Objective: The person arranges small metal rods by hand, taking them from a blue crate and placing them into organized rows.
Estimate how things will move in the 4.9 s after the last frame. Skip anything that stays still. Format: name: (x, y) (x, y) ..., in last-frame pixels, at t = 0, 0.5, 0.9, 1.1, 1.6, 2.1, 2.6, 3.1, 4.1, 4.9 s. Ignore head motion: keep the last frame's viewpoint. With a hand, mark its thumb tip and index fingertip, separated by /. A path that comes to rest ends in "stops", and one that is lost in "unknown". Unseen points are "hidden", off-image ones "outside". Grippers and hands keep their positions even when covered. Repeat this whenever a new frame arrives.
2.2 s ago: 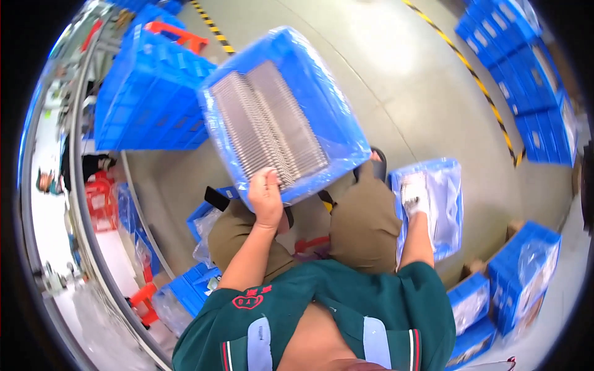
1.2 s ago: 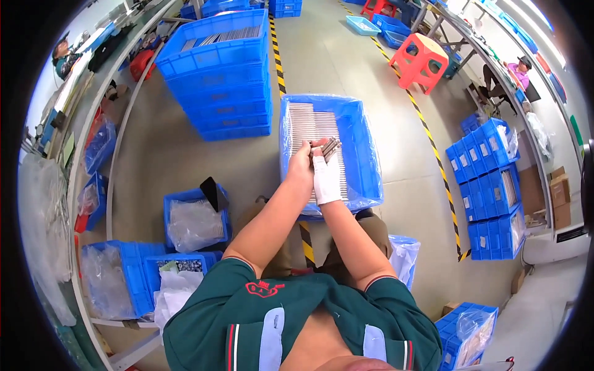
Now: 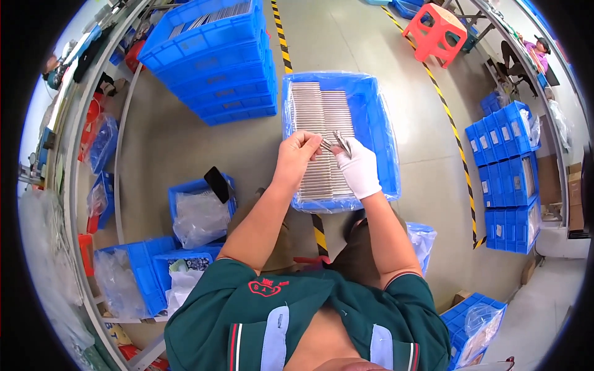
bunch of small metal rods: (337, 144) (339, 144) (338, 144) (337, 144) (333, 149) (328, 157) (327, 161) stops
left hand: (317, 135)/(321, 141) (315, 139)/(319, 142) (318, 142)/(321, 143) (320, 145)/(322, 144) (318, 146)/(317, 144) (317, 147)/(317, 148) (310, 145)/(311, 145) (317, 153)/(317, 153) (316, 147)/(319, 145) (315, 149)/(316, 147)
right hand: (335, 148)/(340, 147) (335, 148)/(340, 146) (336, 151)/(338, 145) (334, 148)/(342, 149) (331, 153)/(335, 150) (328, 158)/(329, 166) (326, 159)/(326, 170) (321, 160)/(326, 171) (325, 156)/(326, 162) (323, 158)/(325, 171)

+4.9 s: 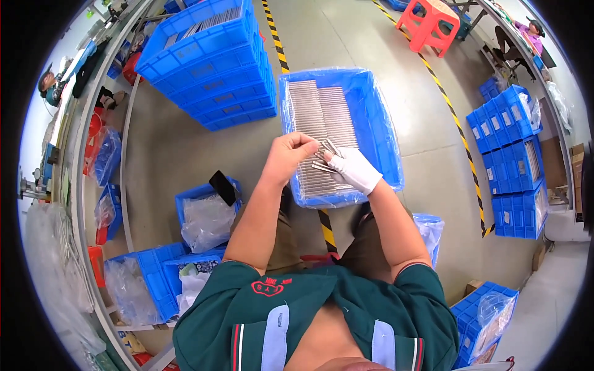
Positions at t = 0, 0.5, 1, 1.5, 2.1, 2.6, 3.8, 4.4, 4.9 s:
bunch of small metal rods: (326, 157) (324, 161) (323, 166) (343, 132) (335, 146) (321, 162) (336, 139) (330, 142) (329, 144)
left hand: (316, 146)/(317, 144) (319, 149)/(320, 150) (318, 150)/(318, 149) (313, 134)/(323, 138) (322, 136)/(330, 142) (327, 138)/(322, 139) (318, 139)/(318, 144) (313, 137)/(314, 139) (307, 139)/(313, 138)
right hand: (324, 154)/(328, 167) (320, 159)/(324, 171) (318, 165)/(324, 176) (333, 134)/(331, 145) (349, 115)/(337, 126) (319, 165)/(313, 170) (334, 142)/(336, 138) (328, 146)/(334, 143) (329, 147)/(332, 143)

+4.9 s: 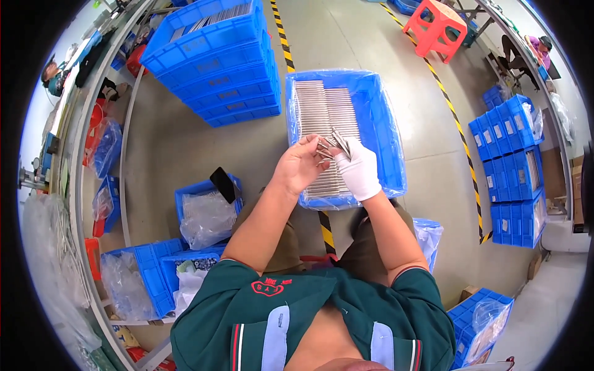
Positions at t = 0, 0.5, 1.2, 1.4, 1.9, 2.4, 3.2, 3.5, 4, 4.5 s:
bunch of small metal rods: (334, 146) (333, 145) (331, 151) (332, 150) (330, 158) (331, 159) (324, 166) (323, 166) (347, 135) (341, 101)
left hand: (312, 140)/(319, 139) (319, 144)/(319, 142) (319, 147)/(319, 146) (319, 147)/(318, 146) (312, 138)/(314, 140) (316, 148)/(317, 147) (315, 144)/(316, 145) (316, 149)/(316, 148) (305, 132)/(306, 132) (302, 141)/(303, 142)
right hand: (334, 149)/(338, 145) (331, 148)/(337, 146) (332, 157)/(338, 153) (331, 157)/(338, 155) (331, 156)/(329, 165) (330, 154)/(331, 168) (322, 161)/(328, 175) (320, 168)/(326, 180) (347, 141)/(347, 145) (343, 106)/(343, 107)

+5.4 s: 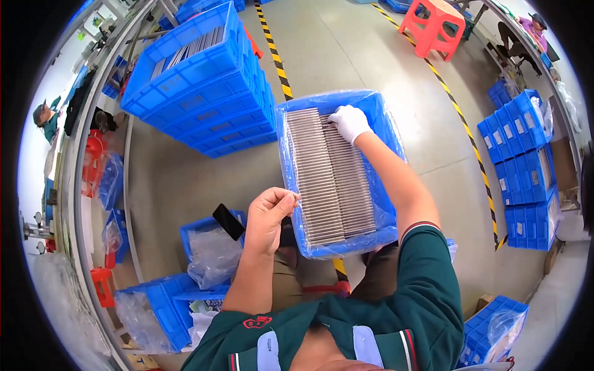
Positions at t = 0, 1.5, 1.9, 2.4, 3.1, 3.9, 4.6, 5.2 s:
right hand: (335, 123)/(331, 121) (352, 108)/(352, 106) (352, 105)/(345, 109) (329, 127)/(326, 125) (327, 122)/(321, 119) (331, 117)/(325, 112) (342, 117)/(354, 109) (351, 108)/(359, 110)

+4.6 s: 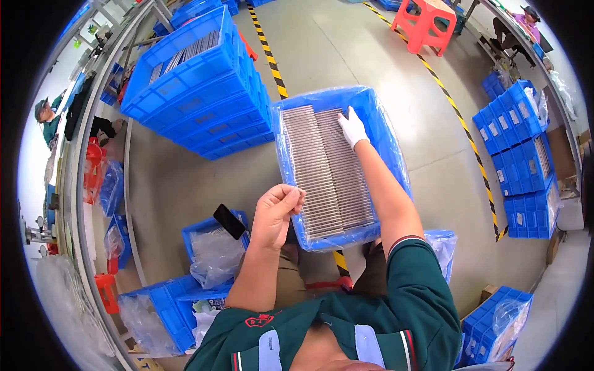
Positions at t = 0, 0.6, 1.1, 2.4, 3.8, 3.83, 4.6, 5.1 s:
bunch of small metal rods: hidden hidden hidden hidden (411, 254) (412, 253) (344, 182) (332, 181)
left hand: (293, 191)/(298, 193) (298, 187)/(303, 190) (320, 184)/(321, 185) (331, 206)/(327, 205) (331, 201)/(327, 200) (330, 201)/(326, 200) (326, 176)/(344, 172) (289, 157)/(305, 161)
right hand: (337, 114)/(348, 106) (345, 105)/(354, 107) (454, 197)/(453, 192) (404, 236)/(407, 238) (421, 249)/(419, 249) (422, 247)/(420, 248) (334, 194)/(336, 184) (327, 187)/(325, 187)

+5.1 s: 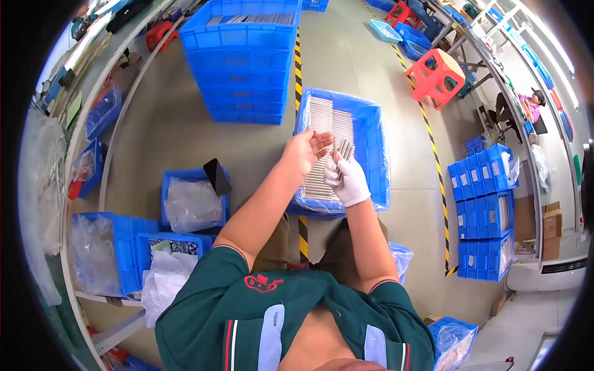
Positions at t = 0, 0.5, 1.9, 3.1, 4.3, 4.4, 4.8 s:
bunch of small metal rods: (343, 152) (317, 155) (330, 146) (314, 151) (320, 160) (320, 162) (324, 165)
left hand: (311, 128)/(323, 135) (313, 117)/(319, 125) (311, 136)/(316, 141) (297, 142)/(299, 145) (310, 145)/(310, 146) (312, 146)/(311, 147) (317, 154)/(316, 153)
right hand: (338, 155)/(336, 155) (316, 165)/(320, 165) (329, 152)/(328, 153) (313, 157)/(314, 159) (320, 160)/(319, 162) (320, 161)/(319, 166) (324, 163)/(323, 171)

